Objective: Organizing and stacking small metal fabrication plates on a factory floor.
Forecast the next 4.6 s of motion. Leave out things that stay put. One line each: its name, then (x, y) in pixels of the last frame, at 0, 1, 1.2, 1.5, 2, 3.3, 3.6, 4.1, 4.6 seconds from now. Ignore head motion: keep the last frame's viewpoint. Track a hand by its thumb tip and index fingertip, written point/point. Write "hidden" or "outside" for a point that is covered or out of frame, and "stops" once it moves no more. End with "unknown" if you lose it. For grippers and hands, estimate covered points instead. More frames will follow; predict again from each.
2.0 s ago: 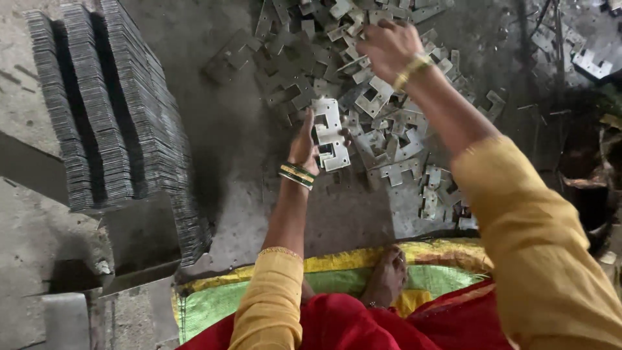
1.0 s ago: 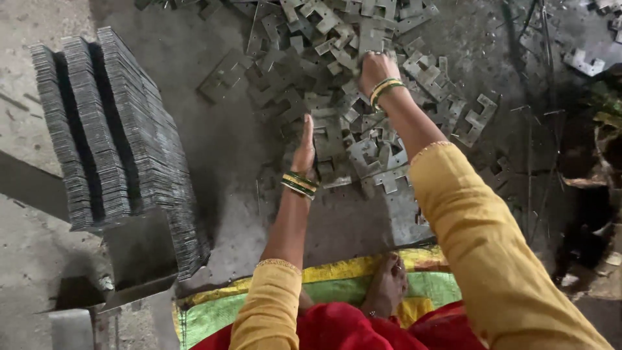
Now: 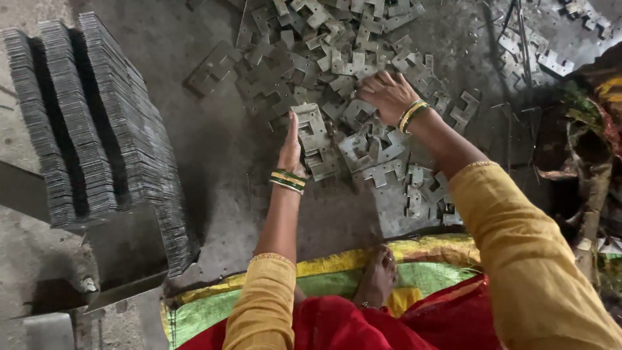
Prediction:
grey notched metal plate: (355, 64) (355, 64) (355, 64) (350, 63) (347, 83) hidden hidden hidden hidden
left hand: (290, 115)/(310, 109) (294, 118)/(326, 123) (292, 120)/(294, 113) (309, 127)/(309, 125) (287, 120)/(314, 120) (273, 132)/(317, 128) (295, 127)/(309, 122) (303, 128)/(316, 127) (285, 121)/(317, 118)
right hand: (381, 109)/(359, 93) (371, 117)/(360, 102) (368, 103)/(359, 96) (371, 76)/(351, 45) (345, 86)/(352, 78) (337, 122)/(332, 97) (345, 104)/(327, 90) (447, 53)/(482, 18) (377, 82)/(386, 81)

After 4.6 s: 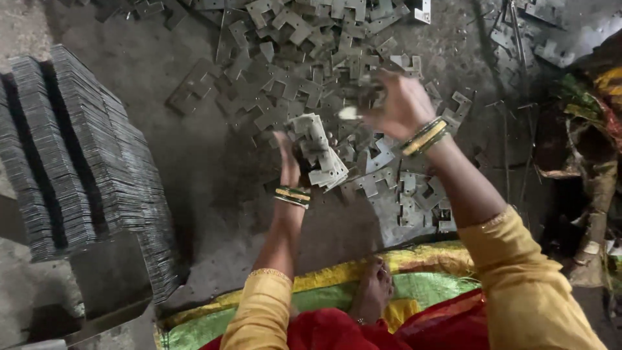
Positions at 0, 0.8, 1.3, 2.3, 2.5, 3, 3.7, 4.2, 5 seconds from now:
bundle of notched metal plates: (319, 151) (311, 152) (317, 158) (302, 159) (300, 152) (303, 155) (302, 166) (281, 153) (271, 152)
left hand: (275, 133)/(309, 128) (289, 137)/(310, 131) (295, 139)/(317, 139) (283, 143)/(301, 136) (278, 139)/(296, 132) (290, 147)/(303, 141) (275, 148)/(297, 141) (259, 146)/(283, 134) (243, 139)/(271, 130)
right hand: (367, 90)/(376, 89) (420, 107)/(422, 93) (382, 127)/(378, 104) (367, 160)/(370, 147) (373, 151)/(372, 134) (396, 158)/(393, 147) (371, 184)/(364, 167) (346, 151)/(362, 125) (332, 162)/(349, 145)

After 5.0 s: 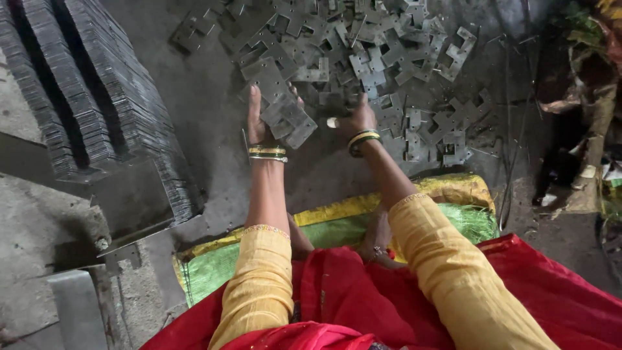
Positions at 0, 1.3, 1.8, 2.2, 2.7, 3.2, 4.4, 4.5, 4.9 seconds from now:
bundle of notched metal plates: (279, 102) (273, 118) (236, 175) (159, 172) (153, 175) (170, 173) hidden hidden hidden
bundle of notched metal plates: hidden hidden hidden hidden hidden hidden (261, 116) (252, 118) (246, 78)
left hand: (249, 87)/(278, 79) (281, 134)/(257, 110) (229, 208)/(230, 178) (151, 195)/(37, 109) (155, 198)/(89, 149) (148, 197)/(88, 156) (266, 128)/(246, 115) (255, 122)/(237, 107) (249, 84)/(239, 82)
right hand: (339, 117)/(356, 99) outside/(485, 10) (244, 210)/(224, 155) (187, 184)/(175, 133) (166, 184)/(174, 110) (195, 170)/(197, 111) (436, 35)/(436, 21) (454, 13)/(471, 6) (306, 54)/(308, 41)

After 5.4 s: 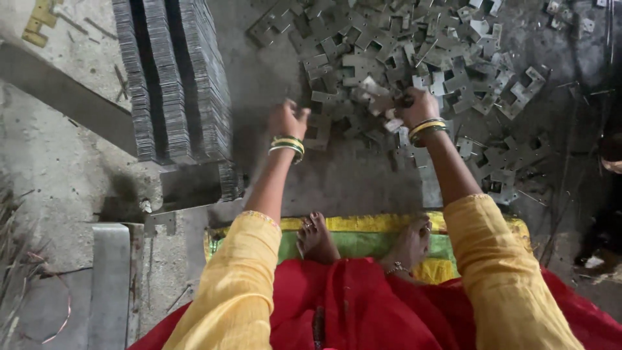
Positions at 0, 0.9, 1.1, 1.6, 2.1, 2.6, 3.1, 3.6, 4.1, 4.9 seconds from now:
bundle of notched metal plates: (313, 131) (312, 103) (312, 102) (319, 103) (349, 105) (318, 102) (302, 93) (311, 108) (300, 105) (288, 106)
rusty notched metal plate: hidden hidden hidden hidden hidden (323, 134) (354, 185) stops
left hand: (308, 112)/(297, 99) (319, 98)/(310, 87) (309, 87)/(306, 90) (297, 78)/(322, 83) (339, 114)/(339, 93) (327, 104)/(328, 91) (299, 84)/(301, 69) (300, 85)/(314, 84) (288, 86)/(309, 96) (267, 80)/(295, 87)
right hand: (396, 110)/(404, 95) (376, 108)/(378, 92) (385, 105)/(383, 89) (375, 88)/(385, 75) (378, 84)/(373, 77) (414, 71)/(415, 69) (371, 126)/(380, 116) (372, 108)/(373, 87) (374, 102)/(365, 102) (356, 117)/(379, 94)

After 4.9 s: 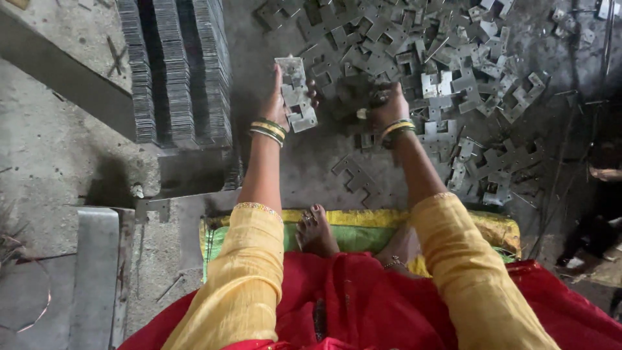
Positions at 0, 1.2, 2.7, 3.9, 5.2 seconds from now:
bundle of notched metal plates: (295, 93) (285, 81) (288, 92) (301, 82) (310, 78)
left hand: (276, 65)/(304, 74) (252, 68)/(272, 60) (254, 67)/(264, 63) (294, 52)/(310, 55) (301, 45)/(313, 48)
right hand: (362, 110)/(387, 89) (334, 78)/(348, 53) (322, 94)/(328, 70) (375, 115)/(381, 114) (337, 135)/(349, 116)

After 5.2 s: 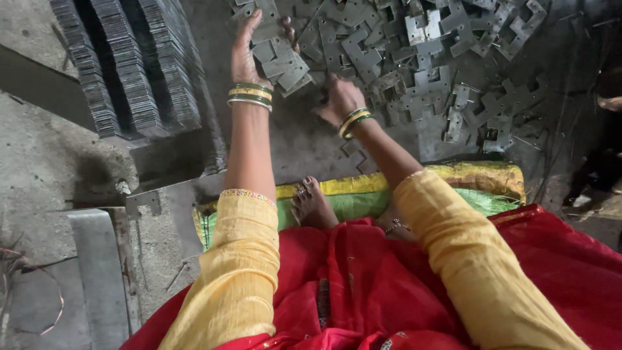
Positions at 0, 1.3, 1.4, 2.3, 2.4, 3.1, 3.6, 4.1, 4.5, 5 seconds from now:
bundle of notched metal plates: (274, 49) (285, 45) (291, 45) (342, 65) (345, 65) (347, 65) (352, 77) (369, 84) (357, 71) (332, 52)
left hand: (256, 11)/(272, 13) (267, 10)/(287, 15) (268, 9)/(290, 15) (334, 37)/(341, 40) (340, 43)/(342, 41) (330, 35)/(357, 46) (342, 49)/(357, 55) (361, 73)/(368, 72) (354, 63)/(359, 60) (332, 42)/(339, 37)
right hand: (317, 108)/(328, 86) (472, 25)/(485, 16) (460, 30)/(473, 17) (450, 52)/(454, 36) (452, 42)/(452, 28) (430, 56)/(433, 32) (433, 57)/(433, 30) (419, 125)/(407, 110) (414, 127)/(415, 119) (384, 97)/(372, 77)

